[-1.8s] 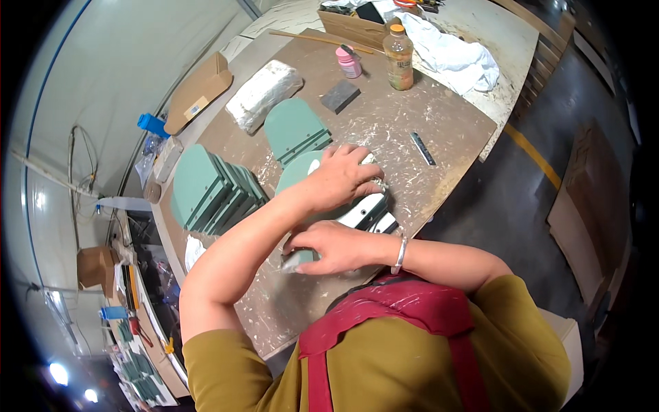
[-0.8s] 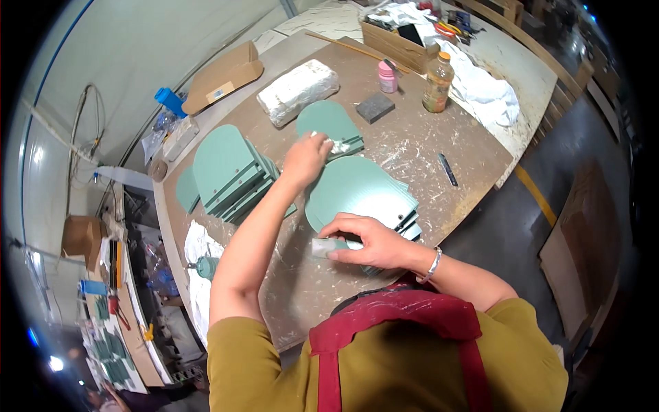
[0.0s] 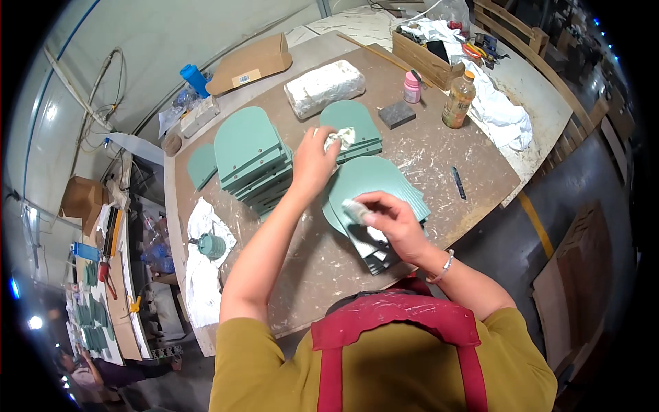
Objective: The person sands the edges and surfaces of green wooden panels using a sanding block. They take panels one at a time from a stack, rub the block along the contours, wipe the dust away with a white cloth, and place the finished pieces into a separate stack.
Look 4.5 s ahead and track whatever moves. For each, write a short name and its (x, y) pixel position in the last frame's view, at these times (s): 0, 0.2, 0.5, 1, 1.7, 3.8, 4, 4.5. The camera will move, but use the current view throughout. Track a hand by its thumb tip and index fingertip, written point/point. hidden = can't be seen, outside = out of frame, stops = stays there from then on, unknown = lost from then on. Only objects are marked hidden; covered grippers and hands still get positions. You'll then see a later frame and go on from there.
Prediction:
green-stained sanding sponge block: (356, 211) (383, 178) (393, 172) (406, 166) (460, 157) (343, 200) (342, 241) (334, 223)
small crumpled white cloth: (341, 138) (340, 153) (366, 223) (307, 244) (299, 250) stops
green arched wooden panel: (375, 193) (363, 203) (362, 203) (368, 203) (348, 136) (246, 143) stops
green arched wooden panel: hidden hidden hidden hidden (368, 212) (371, 207) (368, 195) (367, 195)
left hand: (340, 149)/(334, 136) (339, 161)/(330, 153) (355, 219)/(352, 204) (315, 248)/(307, 238) (303, 165)/(306, 165) (422, 206)/(408, 182) stops
right hand: (361, 217)/(353, 201) (393, 181)/(382, 169) (406, 174)/(392, 162) (421, 168)/(408, 154) (472, 155)/(460, 149) (354, 194)/(337, 191) (353, 238)/(340, 237) (346, 219)/(339, 216)

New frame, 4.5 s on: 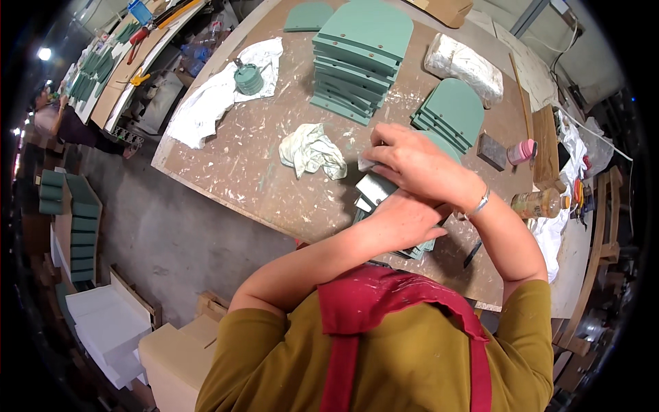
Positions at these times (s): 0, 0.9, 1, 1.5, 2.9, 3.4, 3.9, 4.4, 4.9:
green-stained sanding sponge block: (368, 162) (407, 125) (415, 131) (442, 147) (372, 162) (356, 185) (356, 170) (373, 151) (352, 187)
green arched wooden panel: (410, 173) (408, 177) (405, 182) (416, 187) (420, 180) stops
left hand: (437, 233)/(448, 205) (441, 229)/(453, 203) (438, 230)/(451, 205) (287, 154)/(296, 159) (420, 252)/(442, 212) (432, 244)/(452, 208) (420, 231)/(446, 209) (415, 253)/(434, 214) (418, 252)/(439, 210)
right hand: (380, 171)/(377, 161) (419, 128)/(406, 125) (427, 127)/(412, 127) (454, 147)/(434, 140) (380, 183)/(379, 175) (375, 193)/(364, 180) (375, 183)/(373, 176) (387, 170)/(385, 157) (370, 194)/(365, 185)

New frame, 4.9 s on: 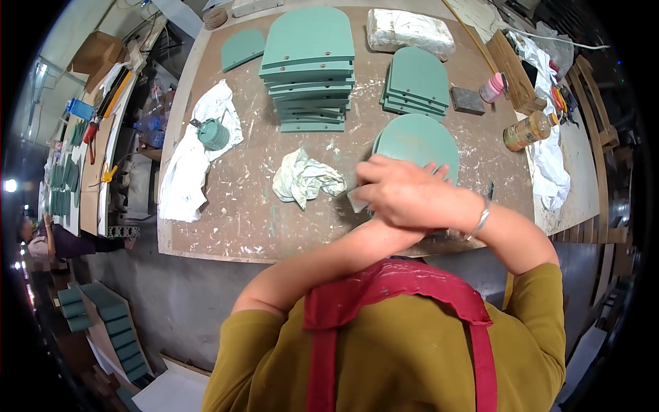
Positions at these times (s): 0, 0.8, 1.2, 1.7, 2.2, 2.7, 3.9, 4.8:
green-stained sanding sponge block: (358, 200) (369, 155) (375, 134) (392, 109) (434, 109) (420, 115) (451, 137) (454, 145)
left hand: (441, 228)/(443, 181) (439, 198)/(446, 168) (442, 204)/(448, 170) (442, 207)/(445, 176) (440, 206)/(444, 172) (441, 206)/(446, 172) (411, 178)/(414, 147) (414, 173)/(415, 145)
right hand: (378, 199)/(369, 193) (384, 159)/(375, 151) (391, 144)/(389, 140) (404, 122)/(402, 115) (435, 117)/(435, 110) (428, 115)/(433, 108) (458, 146)/(444, 127) (459, 163)/(454, 138)

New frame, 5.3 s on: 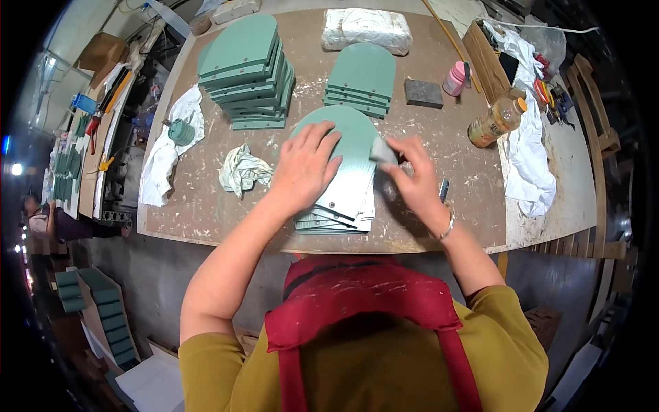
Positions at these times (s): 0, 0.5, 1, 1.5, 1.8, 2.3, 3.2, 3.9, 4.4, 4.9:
green-stained sanding sponge block: (384, 151) (377, 180) (388, 210) (374, 203) (397, 181) (399, 168) (383, 234) (328, 210) (376, 230) (202, 159)
green arched wooden panel: (333, 161) (336, 160) (337, 157) (338, 156) (339, 155) (337, 157) (343, 164) (355, 164) (346, 165) (350, 156)
left hand: (336, 161)/(337, 135) (338, 159)/(337, 132) (350, 164)/(351, 132) unknown
right hand: (384, 173)/(385, 146) (378, 200)/(379, 174) (383, 223)/(393, 198) (373, 209)/(382, 188) (388, 194)/(396, 173) (397, 181)/(402, 158) (389, 239)/(388, 216) (323, 222)/(337, 200) (386, 240)/(383, 216) (203, 154)/(204, 150)

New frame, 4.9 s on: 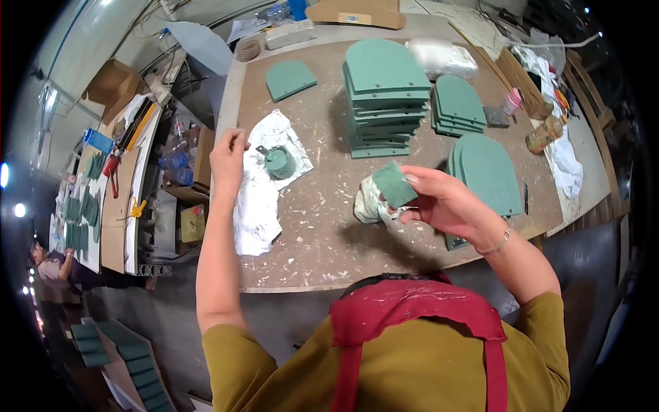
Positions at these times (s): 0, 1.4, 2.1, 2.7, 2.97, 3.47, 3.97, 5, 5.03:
green-stained sanding sponge block: (394, 184) (277, 153) (290, 147) (295, 147) (296, 155) (297, 152) (526, 230) (478, 227) (473, 227)
left hand: (245, 135)/(247, 132) (258, 141)/(258, 148) (265, 154)/(263, 152) (263, 152)/(261, 153) (269, 152)/(266, 152) (269, 154)/(267, 154) (422, 168)/(433, 152) (480, 189)/(492, 170) (480, 189)/(492, 170)
right hand: (410, 177)/(386, 175) (290, 150)/(275, 151) (288, 140)/(288, 146) (292, 140)/(289, 148) (290, 150)/(290, 155) (300, 143)/(294, 149) (523, 236)/(529, 220) (474, 239)/(486, 218) (471, 240)/(482, 219)

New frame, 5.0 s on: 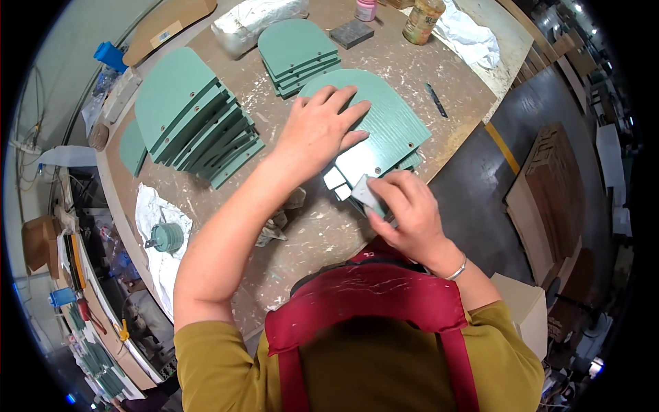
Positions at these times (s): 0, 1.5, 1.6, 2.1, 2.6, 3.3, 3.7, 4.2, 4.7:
green-stained sanding sponge block: (368, 196) (416, 105) (405, 98) (439, 156) (426, 89) (346, 65) (338, 73) (399, 106) (432, 88)
green arched wooden panel: (368, 126) (360, 130) (359, 130) (357, 130) stops
left hand: (359, 137)/(363, 104) (349, 145)/(355, 113) (348, 147)/(354, 115) (349, 148)/(351, 115) (338, 150)/(334, 123) (372, 159)/(360, 129) (373, 159)/(359, 130) (372, 164)/(359, 131) (252, 174)/(241, 152)
right hand: (375, 210)/(373, 182) (429, 116)/(416, 93) (418, 106)/(404, 84) (452, 157)/(436, 139) (439, 103)/(424, 81) (358, 66)/(337, 57) (352, 69)/(328, 64) (412, 111)/(394, 96) (446, 91)/(425, 75)

